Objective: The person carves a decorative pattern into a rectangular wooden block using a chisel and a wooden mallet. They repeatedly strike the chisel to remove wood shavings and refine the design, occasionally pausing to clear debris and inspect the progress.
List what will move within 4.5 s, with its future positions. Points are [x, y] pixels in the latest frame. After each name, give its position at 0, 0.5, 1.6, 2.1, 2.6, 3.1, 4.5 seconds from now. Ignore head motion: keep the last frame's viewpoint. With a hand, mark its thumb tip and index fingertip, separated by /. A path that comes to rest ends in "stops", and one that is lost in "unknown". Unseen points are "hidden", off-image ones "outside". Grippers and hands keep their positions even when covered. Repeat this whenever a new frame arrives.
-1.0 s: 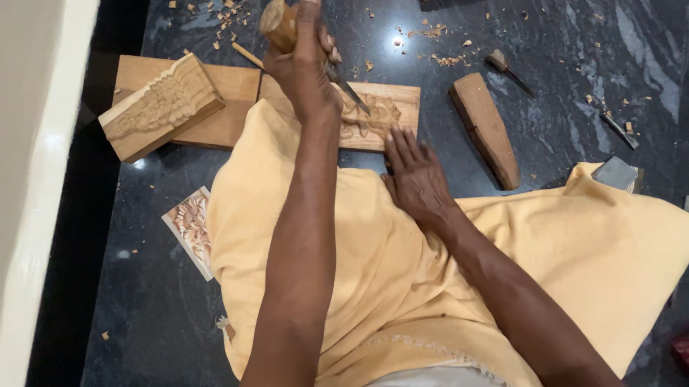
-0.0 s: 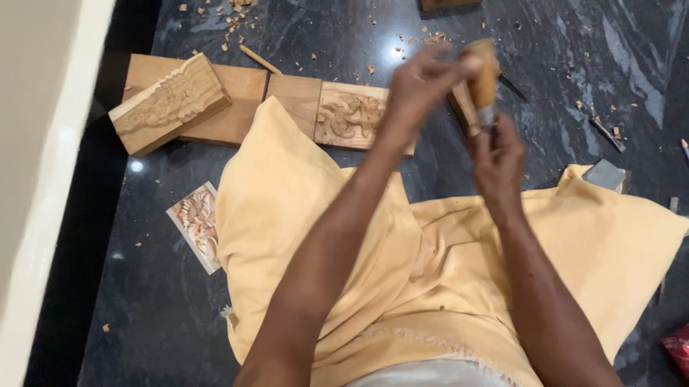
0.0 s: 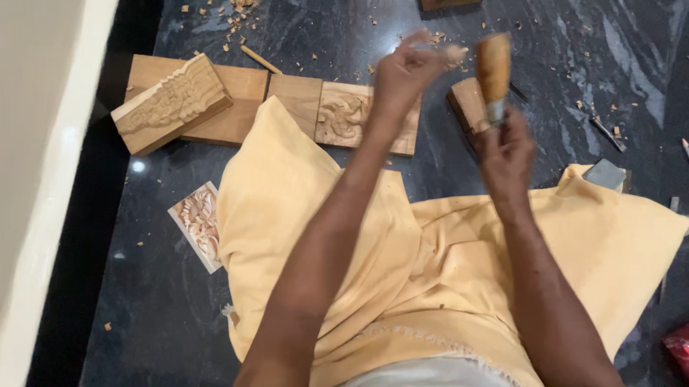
large chisel with orange wooden handle: [495, 109] [530, 120] [475, 96] [472, 129] [468, 134] [465, 131] [459, 136]
tapered wooden mallet: [475, 120] [475, 120] [475, 120] [475, 120] [533, 126] [558, 134] [540, 137]
left hand: [449, 61]/[428, 36] [331, 143]/[335, 76] [500, 86]/[448, 38] [523, 127]/[545, 82] [529, 154]/[518, 114] [508, 135]/[509, 111] [493, 140]/[507, 108]
right hand: [484, 122]/[490, 105] [527, 130]/[540, 124] [478, 122]/[478, 107] [502, 152]/[510, 125] [523, 167]/[526, 150] [537, 177]/[546, 169] [527, 177]/[551, 165]

